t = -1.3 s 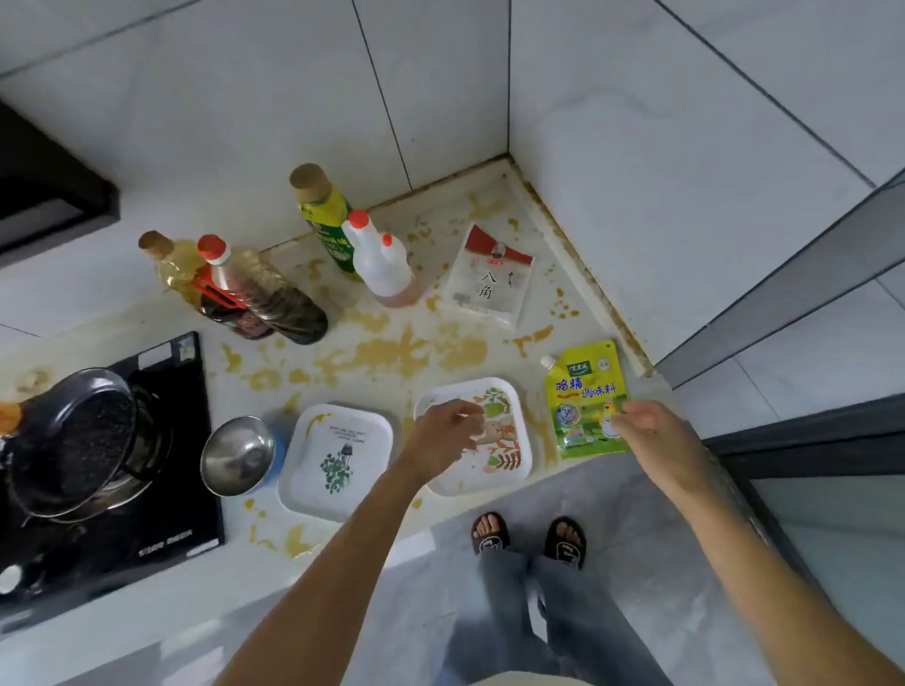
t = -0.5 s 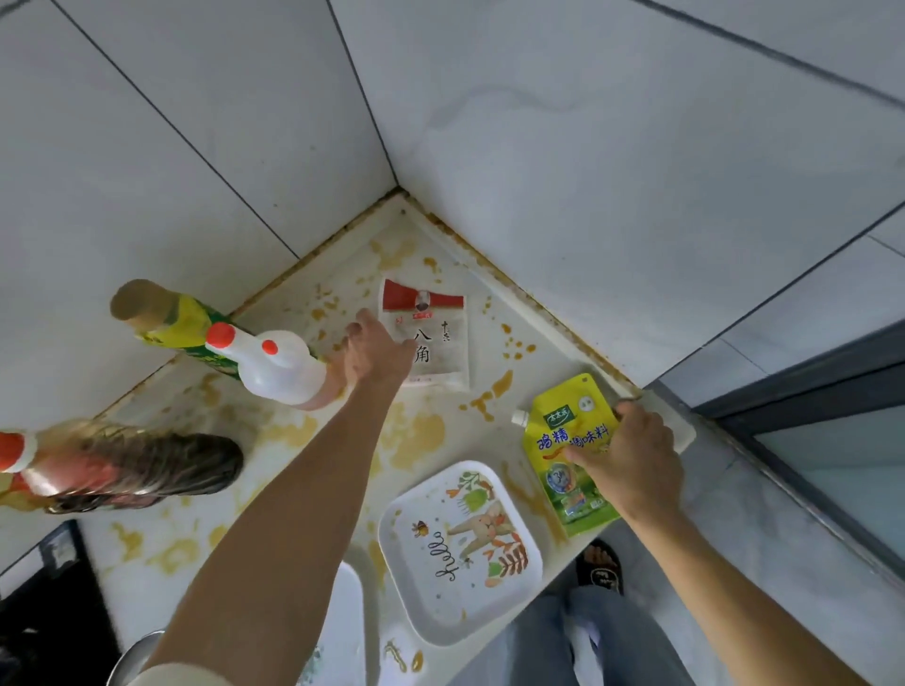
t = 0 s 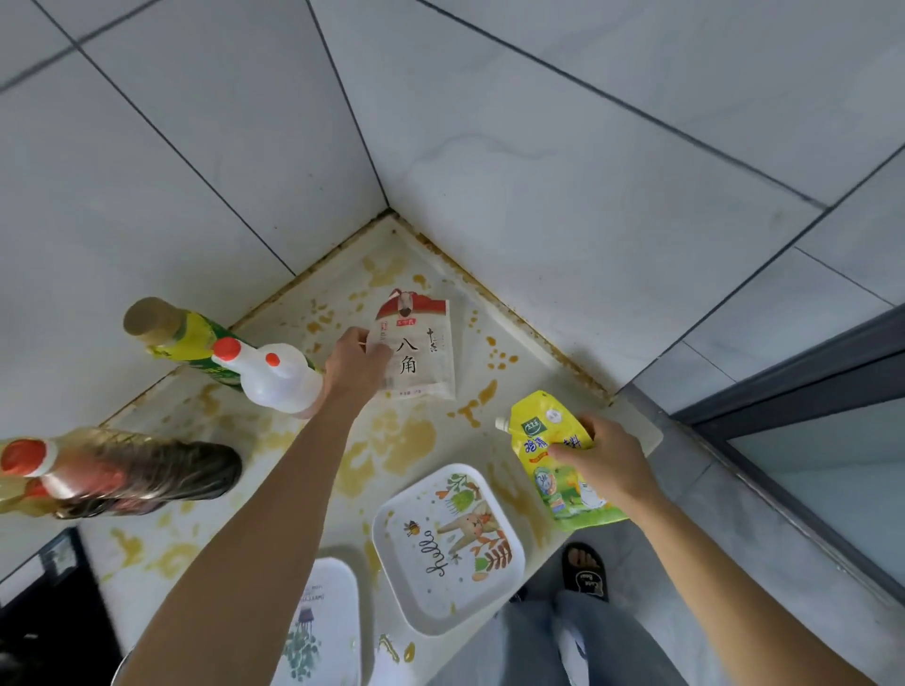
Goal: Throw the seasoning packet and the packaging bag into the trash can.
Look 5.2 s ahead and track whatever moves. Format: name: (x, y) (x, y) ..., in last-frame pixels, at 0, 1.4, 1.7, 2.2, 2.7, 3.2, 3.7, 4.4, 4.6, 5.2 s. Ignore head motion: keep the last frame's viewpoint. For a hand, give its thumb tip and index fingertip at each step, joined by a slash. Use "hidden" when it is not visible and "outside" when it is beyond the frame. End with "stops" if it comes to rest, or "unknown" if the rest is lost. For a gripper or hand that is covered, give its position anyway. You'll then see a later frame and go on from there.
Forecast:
white and red star anise bag: (414, 344) outside outside outside outside outside hidden hidden hidden outside
yellow-green spouted seasoning pouch: (560, 460) outside outside outside outside outside outside hidden outside outside
left hand: (380, 348)/(380, 343) outside outside outside outside outside unknown
right hand: (550, 452)/(559, 444) outside outside outside outside outside outside unknown

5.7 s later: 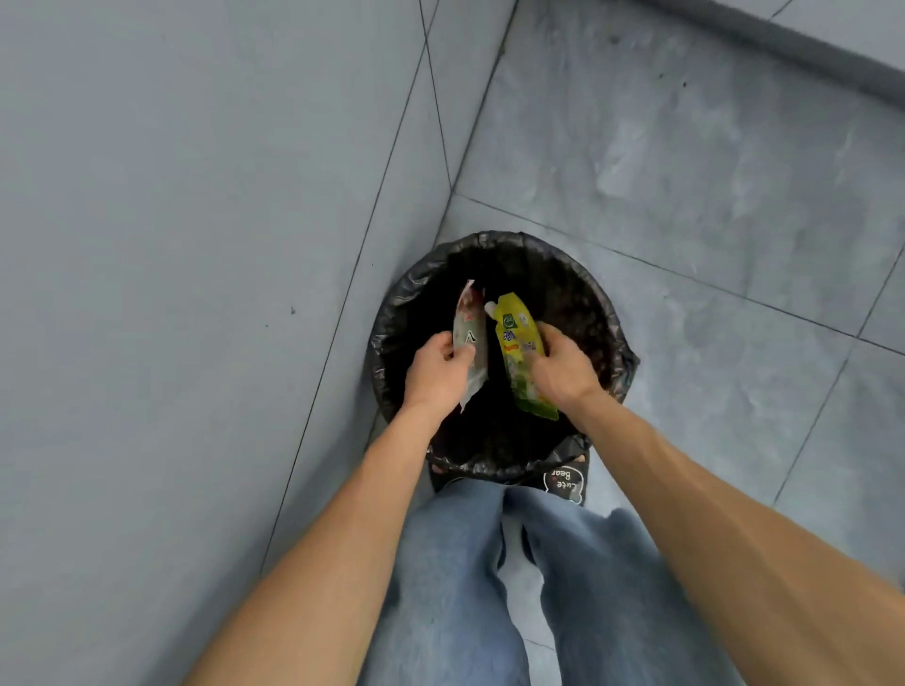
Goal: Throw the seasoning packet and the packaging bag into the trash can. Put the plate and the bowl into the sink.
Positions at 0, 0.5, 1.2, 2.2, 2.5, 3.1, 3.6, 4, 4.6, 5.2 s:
left hand: (468, 348)/(463, 338) (454, 505)/(469, 496) unknown
right hand: (524, 347)/(527, 329) (666, 512)/(642, 493) unknown

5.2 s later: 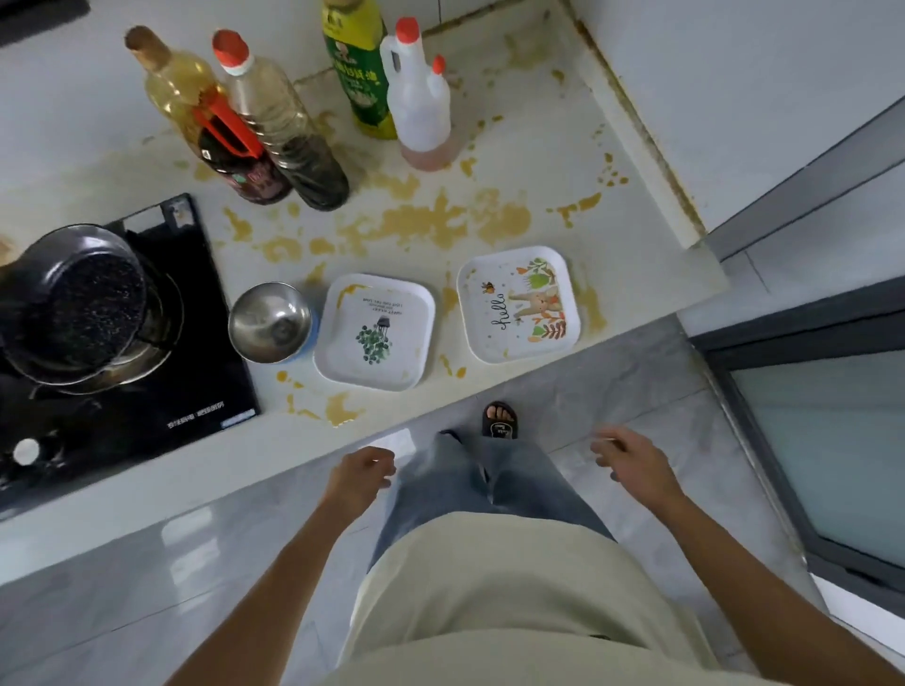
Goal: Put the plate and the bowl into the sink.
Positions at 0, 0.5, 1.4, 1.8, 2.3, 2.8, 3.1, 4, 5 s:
white square plate with green plant print: (375, 332) (375, 332) (377, 323) (448, 306) (465, 313) (487, 319) (499, 326) (480, 360) (261, 605)
white square plate with deer print: (518, 304) (518, 304) (515, 304) (526, 298) (472, 316) hidden hidden hidden hidden
steel bowl with blue outside: (271, 322) (271, 322) (271, 322) (271, 322) (271, 322) (271, 322) (272, 317) (322, 466) outside
left hand: (383, 466)/(396, 470) (319, 360)/(324, 368) (326, 373)/(332, 371) (385, 346)/(390, 343) (402, 349)/(413, 354) (260, 341)/(273, 354) (273, 345)/(276, 349) (320, 495)/(321, 487) outside
right hand: (601, 442)/(592, 438) (566, 298)/(582, 286) (564, 279)/(562, 298) (541, 272)/(532, 298) (512, 294)/(513, 309) (526, 295)/(522, 300) (539, 296)/(532, 305) (504, 321)/(507, 336) (221, 578)/(243, 570)

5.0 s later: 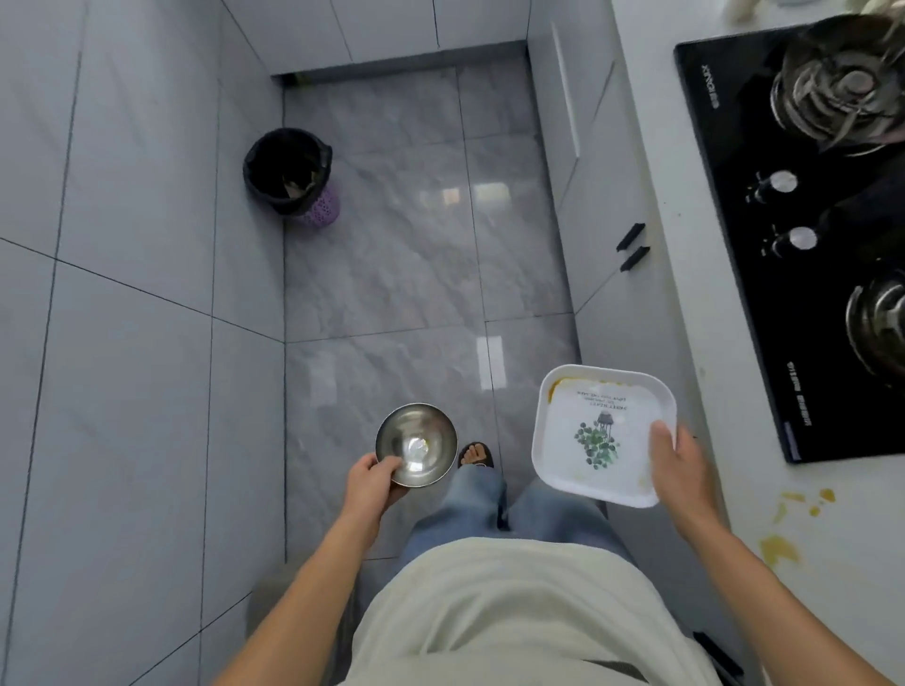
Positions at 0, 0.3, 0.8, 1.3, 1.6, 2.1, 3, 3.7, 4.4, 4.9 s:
white square plate with green plant print: (604, 434) (606, 368) (537, 185) (462, 64) (476, 28) outside outside outside outside outside
steel bowl with blue outside: (417, 444) (418, 331) (371, 256) (319, 134) (315, 28) outside outside outside outside outside
left hand: (399, 468)/(397, 468) (402, 349)/(402, 353) (359, 274)/(360, 275) (310, 156)/(310, 161) (306, 50)/(306, 53) (281, 8)/(284, 15) outside outside outside outside
right hand: (662, 425)/(647, 431) (660, 356)/(649, 365) (578, 157)/(572, 179) (497, 32)/(494, 56) outside/(505, 22) outside outside outside outside outside

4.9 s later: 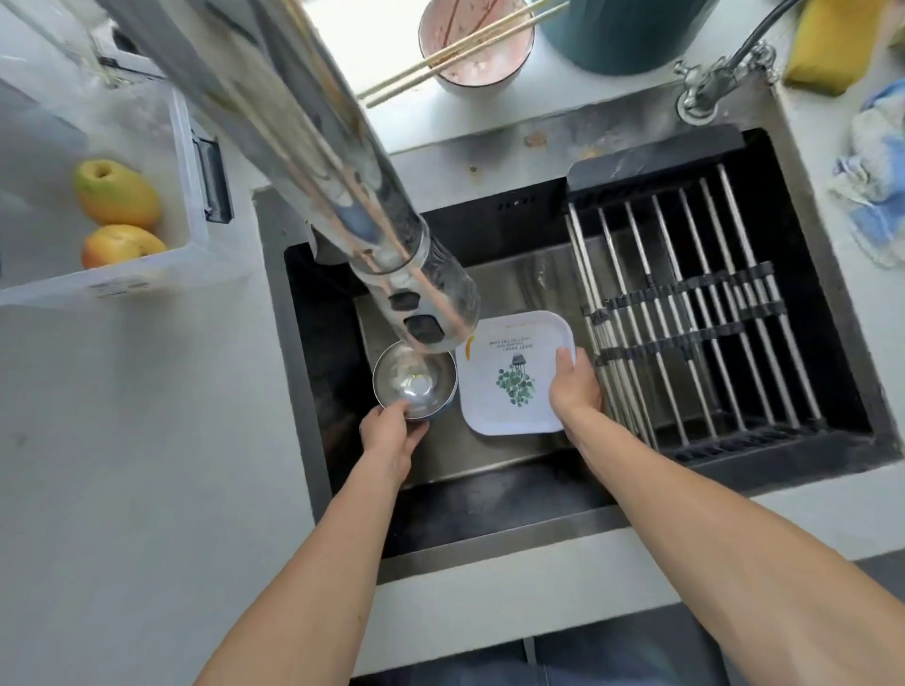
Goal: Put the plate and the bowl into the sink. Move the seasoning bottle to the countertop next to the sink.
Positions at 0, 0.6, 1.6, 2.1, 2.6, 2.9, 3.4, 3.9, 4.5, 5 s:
white square plate with green plant print: (516, 373) (522, 373) (533, 381) (533, 381) (533, 381) hidden hidden hidden hidden hidden
left hand: (411, 406)/(410, 401) (416, 409)/(412, 410) (437, 615)/(441, 633) outside outside outside outside outside outside outside
right hand: (568, 346)/(564, 351) (566, 378)/(584, 369) (735, 622)/(710, 617) outside outside outside outside outside outside outside

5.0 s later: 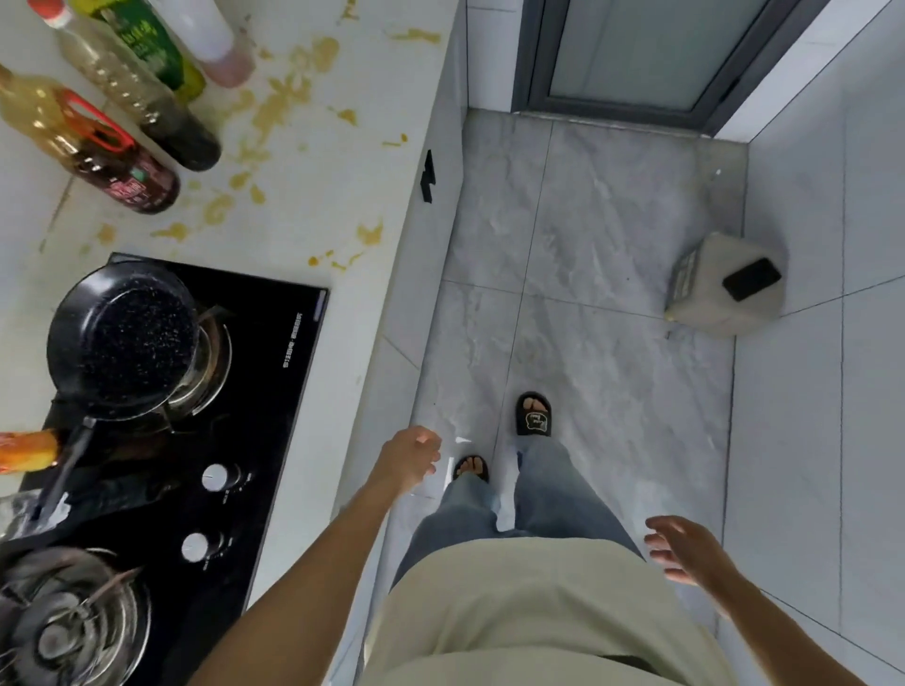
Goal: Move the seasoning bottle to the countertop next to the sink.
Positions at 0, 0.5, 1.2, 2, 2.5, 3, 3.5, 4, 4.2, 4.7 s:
sauce bottle with gold cap and red handle: (96, 144) (96, 144) (96, 144) (96, 144) (96, 144) (84, 155) (73, 145) (196, 193) (251, 230) (338, 298)
clear bottle of dark sauce with red cap: (139, 92) (139, 92) (139, 92) (139, 92) (139, 92) (133, 101) (141, 78) (230, 44) (277, 66) (341, 102)
left hand: (435, 439)/(438, 449) (442, 398)/(446, 407) (410, 287)/(418, 289) (388, 280)/(394, 274) (130, 157)/(114, 187) (104, 125)/(57, 150) (91, 108)/(55, 137) (209, 153)/(173, 181) (267, 199)/(227, 215) (346, 266)/(312, 291)
right hand: (652, 527)/(647, 534) (636, 305)/(630, 317) (550, 198)/(550, 210) (360, 89)/(360, 97) (185, 115)/(172, 81) (158, 141)/(130, 93) (166, 118)/(151, 90) (255, 81)/(234, 49) (305, 100)/(280, 71) (376, 119)/(343, 108)

